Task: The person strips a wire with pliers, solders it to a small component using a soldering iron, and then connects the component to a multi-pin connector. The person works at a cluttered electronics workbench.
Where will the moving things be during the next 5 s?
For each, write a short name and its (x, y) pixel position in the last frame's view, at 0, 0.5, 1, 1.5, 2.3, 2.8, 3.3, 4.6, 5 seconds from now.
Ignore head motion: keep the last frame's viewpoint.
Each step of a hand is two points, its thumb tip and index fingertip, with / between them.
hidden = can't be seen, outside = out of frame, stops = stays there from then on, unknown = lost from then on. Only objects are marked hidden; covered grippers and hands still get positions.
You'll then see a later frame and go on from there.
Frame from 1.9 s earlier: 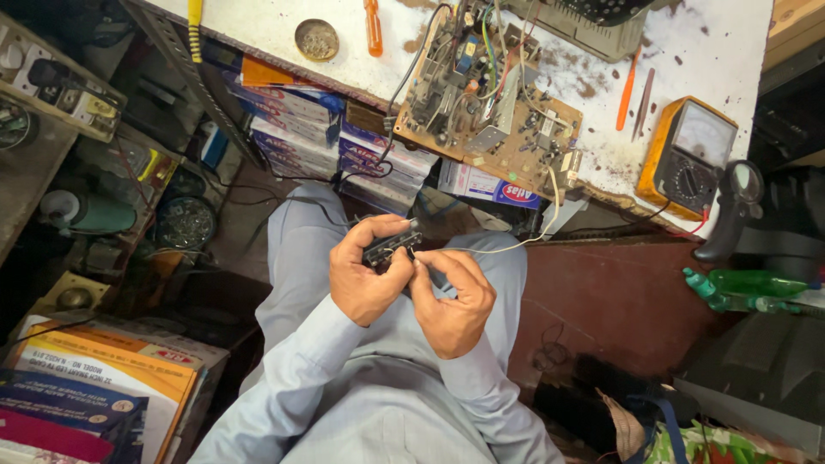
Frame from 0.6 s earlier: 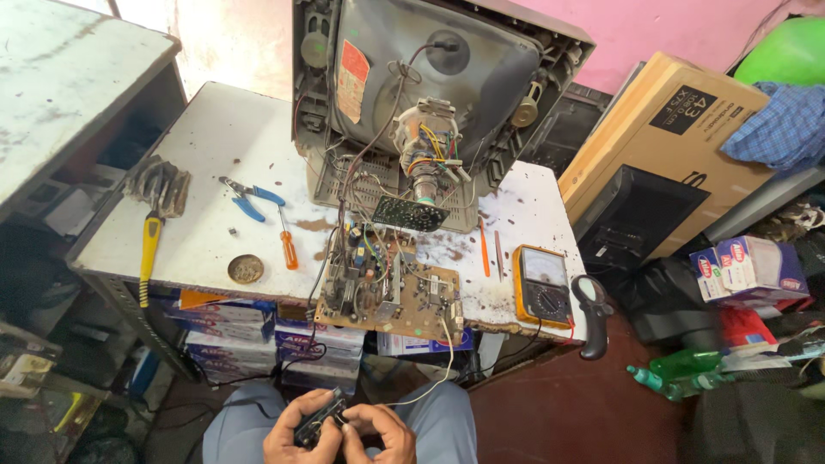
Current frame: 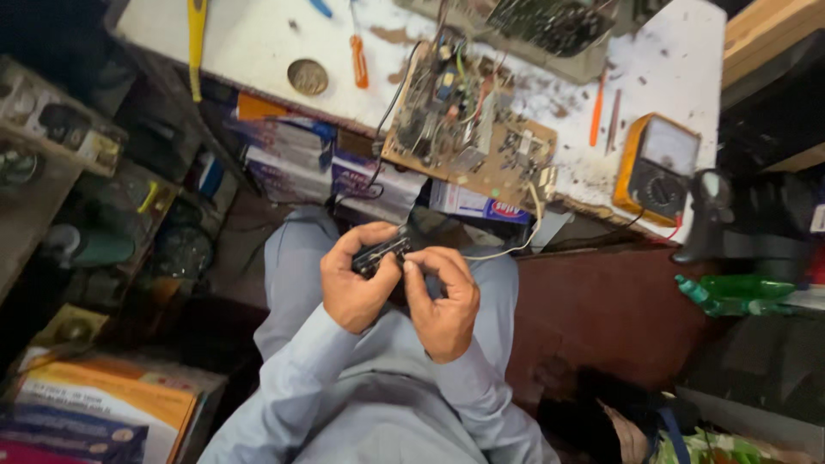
left hand: (392, 254)/(390, 235) (393, 253)/(391, 232) (388, 255)/(386, 236) (388, 253)/(387, 236) (390, 259)/(389, 238) (392, 260)/(391, 238) (395, 259)/(392, 238) (336, 236)/(385, 231) (321, 232)/(385, 232)

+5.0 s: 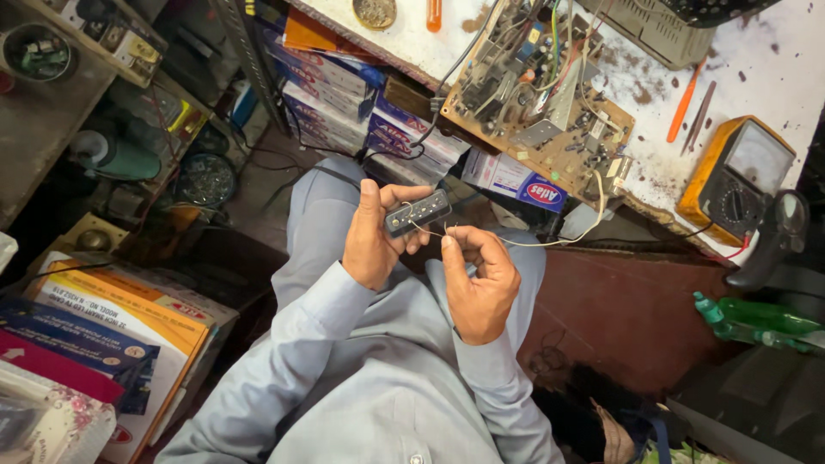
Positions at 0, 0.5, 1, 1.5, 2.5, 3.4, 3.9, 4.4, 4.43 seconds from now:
black RCA socket connector block: (416, 213) (414, 211) (416, 212) (418, 214) (425, 216) (441, 212) (410, 223) (396, 215) (397, 216)
thin white wire: (565, 241) (566, 240) (567, 240) (567, 240) (571, 244) hidden hidden (545, 239) (546, 241)
left hand: (362, 182)/(425, 193) (356, 182)/(422, 191) (359, 181)/(424, 192) (385, 195)/(427, 194) (403, 236)/(405, 165) (416, 223)/(436, 192) (409, 221)/(413, 198) (379, 220)/(392, 200) (378, 220)/(392, 201)
right hand: (449, 240)/(455, 231) (456, 246)/(460, 242) (453, 243)/(457, 236) (450, 237)/(454, 230) (453, 247)/(457, 240) (462, 236)/(466, 227) (450, 220)/(453, 215) (425, 234)/(429, 224) (424, 234)/(428, 224)

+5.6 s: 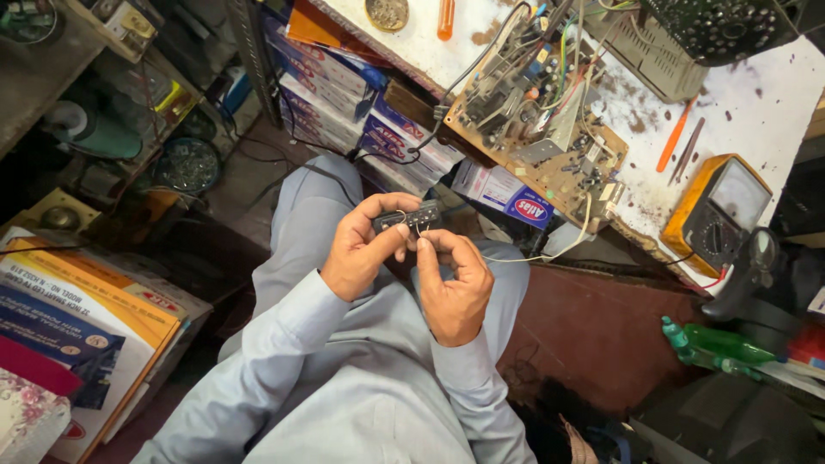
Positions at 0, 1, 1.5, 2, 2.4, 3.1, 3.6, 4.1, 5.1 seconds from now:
black RCA socket connector block: (407, 220) (409, 225) (408, 223) (411, 228) (413, 228) (407, 232) (412, 225) (415, 218) (427, 221)
left hand: (404, 229)/(414, 206) (413, 231)/(411, 221) (414, 230)/(408, 220) (420, 238)/(412, 228) (421, 240)/(414, 232) (415, 240)/(409, 233) (415, 234)/(408, 223) (417, 230)/(414, 220) (411, 225)/(421, 209)
right hand: (425, 241)/(425, 234) (422, 245)/(426, 236) (426, 247)/(437, 233) (434, 247)/(437, 241) (433, 250)/(435, 246) (430, 250)/(432, 246) (435, 254)/(441, 251) (429, 252)/(441, 239) (433, 250)/(442, 241)

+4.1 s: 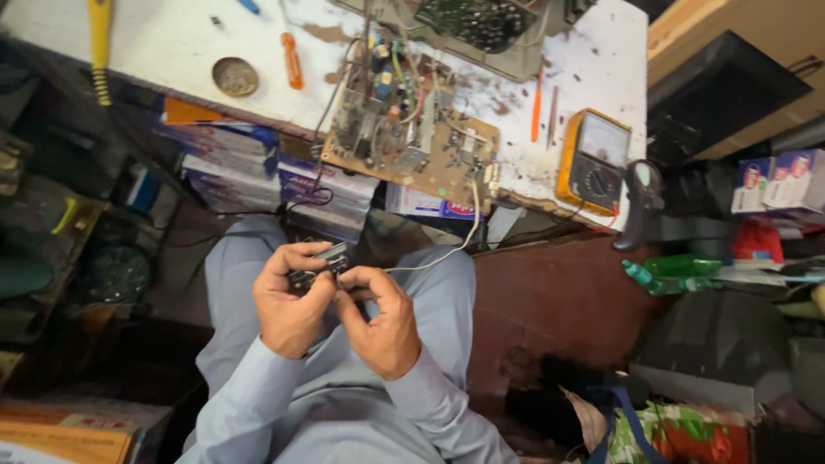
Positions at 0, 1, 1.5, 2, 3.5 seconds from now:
black RCA socket connector block: (320, 266) (335, 263) (346, 236) (308, 224) (256, 294)
thin white wire: (454, 250) (455, 257) (455, 253) (426, 235) (396, 259)
left hand: (327, 276)/(319, 267) (321, 273)/(326, 255) (336, 244)/(345, 223) (308, 246)/(317, 223) (259, 300)/(263, 281)
right hand: (339, 294)/(345, 278) (346, 289)/(351, 278) (360, 254)/(367, 241) (389, 260)/(393, 249) (372, 291)/(378, 284)

